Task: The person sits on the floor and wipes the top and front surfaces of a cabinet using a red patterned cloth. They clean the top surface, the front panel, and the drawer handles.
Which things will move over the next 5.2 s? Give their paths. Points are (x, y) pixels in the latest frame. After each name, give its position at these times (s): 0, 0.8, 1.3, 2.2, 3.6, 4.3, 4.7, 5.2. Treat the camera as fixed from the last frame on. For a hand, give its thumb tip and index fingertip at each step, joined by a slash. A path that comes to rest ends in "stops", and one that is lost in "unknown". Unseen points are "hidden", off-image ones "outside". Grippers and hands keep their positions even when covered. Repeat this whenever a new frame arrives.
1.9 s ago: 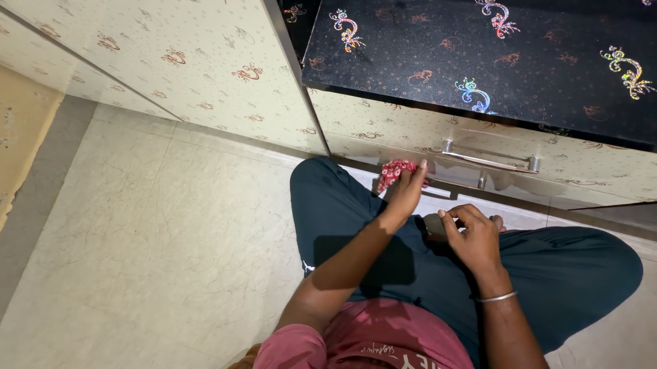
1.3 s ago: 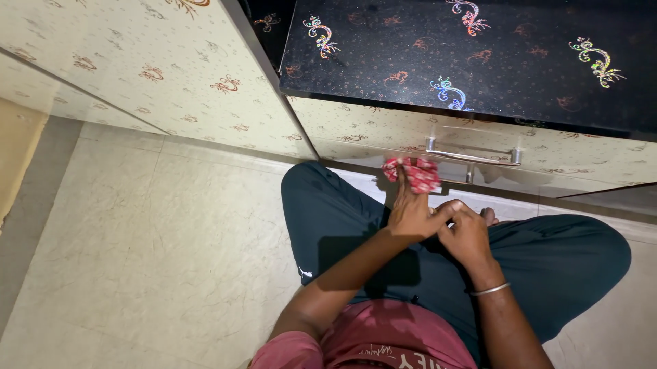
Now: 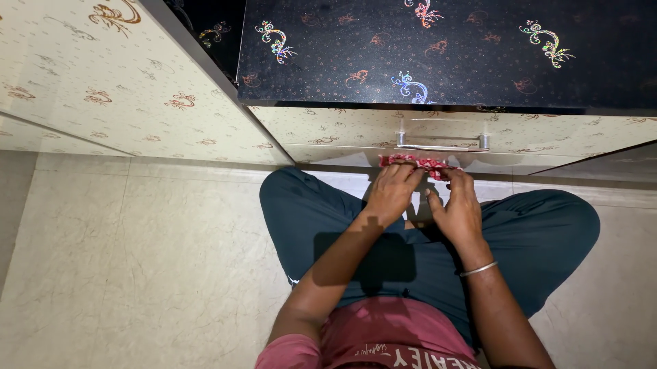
red patterned cloth: (419, 165) (446, 165) (387, 159) (470, 173) (496, 175) outside (649, 148) outside
left hand: (411, 183)/(421, 169) (392, 176)/(393, 174) (379, 173)/(383, 172) (371, 174)/(375, 176) (366, 172)/(362, 171) (418, 203)/(417, 191) (448, 208)/(446, 195) outside
right hand: (429, 193)/(446, 169) (443, 176)/(455, 165) (379, 175)/(380, 160) (463, 174)/(479, 171) (497, 172)/(496, 171) outside (628, 159)/(642, 155) outside

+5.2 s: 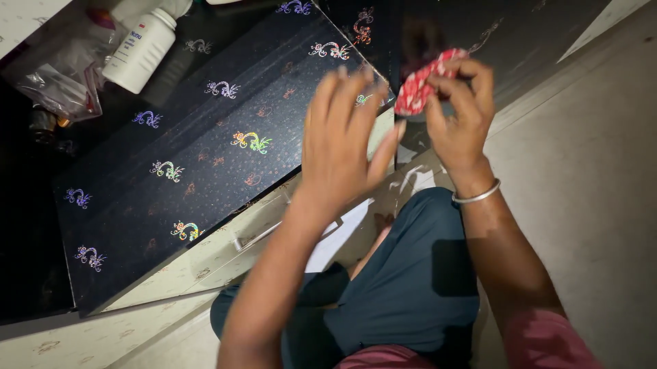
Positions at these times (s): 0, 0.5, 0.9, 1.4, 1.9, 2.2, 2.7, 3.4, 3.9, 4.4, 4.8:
red patterned cloth: (425, 82) (425, 98) (432, 54) outside outside outside (426, 48) (455, 11) (419, 66) (408, 88) (386, 109)
left hand: (395, 134)/(379, 93) (411, 64)/(352, 2) (416, 46)/(361, 3) (416, 42)/(370, 13) (394, 26)/(370, 20) (372, 21)/(368, 20) (364, 22)/(365, 21) stops
right hand: (429, 90)/(431, 82) (424, 114)/(420, 101) (431, 67)/(432, 58) outside outside outside (399, 85)/(391, 65) (429, 60)/(416, 26) (416, 80)/(438, 61) (405, 91)/(410, 84) (382, 116)/(383, 111)

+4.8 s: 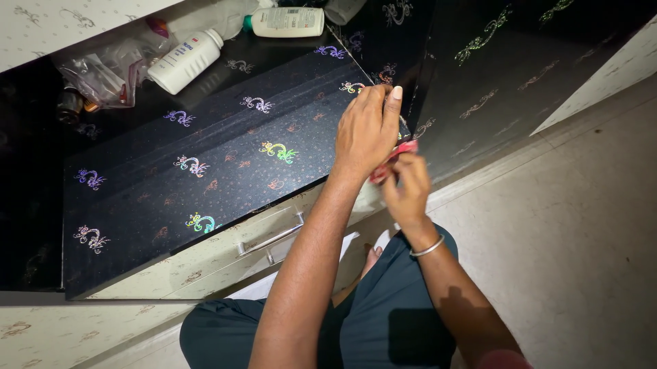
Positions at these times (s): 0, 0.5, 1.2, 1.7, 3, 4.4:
red patterned cloth: (395, 160) (430, 125) (411, 175) (482, 83) (511, 86) hidden
left hand: (396, 90)/(389, 92) (405, 95)/(390, 91) (408, 98)/(391, 95) stops
right hand: (391, 166)/(392, 161) (425, 139)/(425, 135) (410, 178)/(410, 174) (481, 80)/(488, 80) (495, 100)/(506, 82) unknown

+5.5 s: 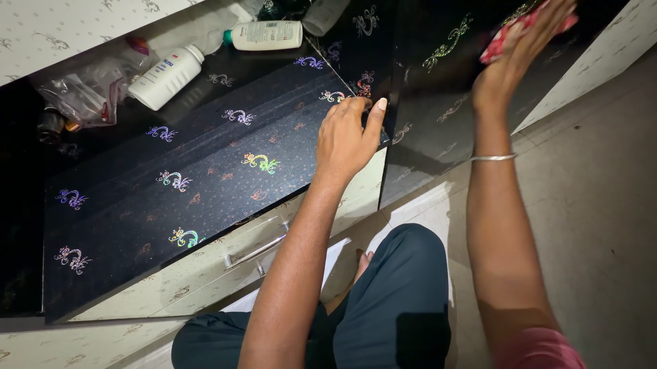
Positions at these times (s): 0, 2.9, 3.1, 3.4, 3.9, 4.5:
red patterned cloth: (518, 31) hidden outside (512, 13) (467, 80) (496, 71)

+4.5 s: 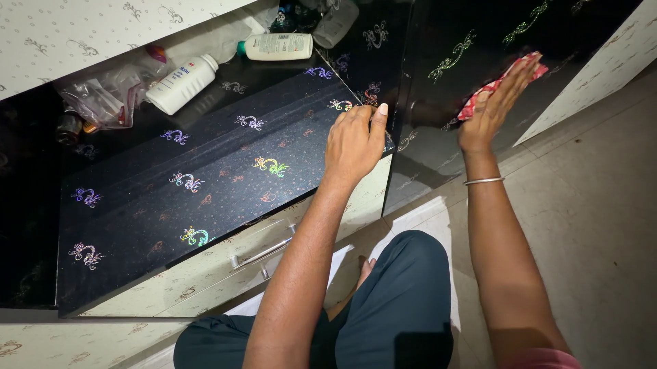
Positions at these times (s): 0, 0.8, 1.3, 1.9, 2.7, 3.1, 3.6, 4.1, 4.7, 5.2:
red patterned cloth: (497, 88) (443, 135) (411, 141) (419, 118) (417, 128) (409, 161) (408, 176) (423, 179) (406, 176) (423, 185)
right hand: (484, 91)/(525, 62) (429, 137)/(467, 113) (384, 159)/(404, 132) (388, 136)/(415, 105) (392, 143)/(418, 117) (394, 176)/(412, 149) (391, 191)/(416, 158) (422, 180)/(435, 155) (408, 184)/(404, 176) (428, 187)/(425, 182)

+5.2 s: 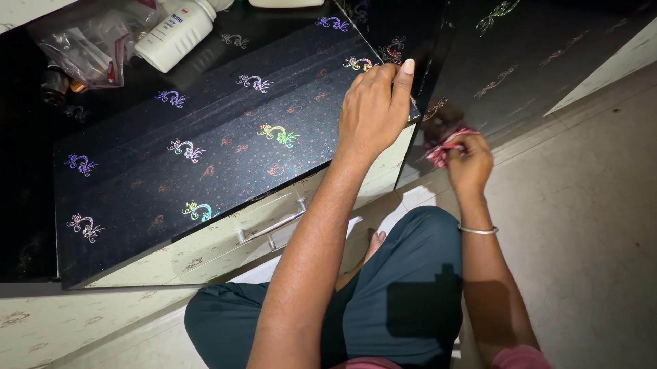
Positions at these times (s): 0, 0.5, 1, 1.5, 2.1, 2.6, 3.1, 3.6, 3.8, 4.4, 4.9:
red patterned cloth: (449, 147) (482, 105) (507, 84) (465, 131) (478, 86) (473, 125) (448, 162) (497, 109) (505, 110) (451, 164) (447, 153)
right hand: (454, 150)/(452, 144) (473, 125)/(477, 104) (501, 100)/(505, 87) (465, 139)/(468, 131) (463, 99)/(465, 103) (460, 140)/(460, 137) (452, 163)/(458, 154) (506, 110)/(512, 104) (487, 121)/(493, 121) (455, 163)/(461, 157) (456, 154)/(458, 146)

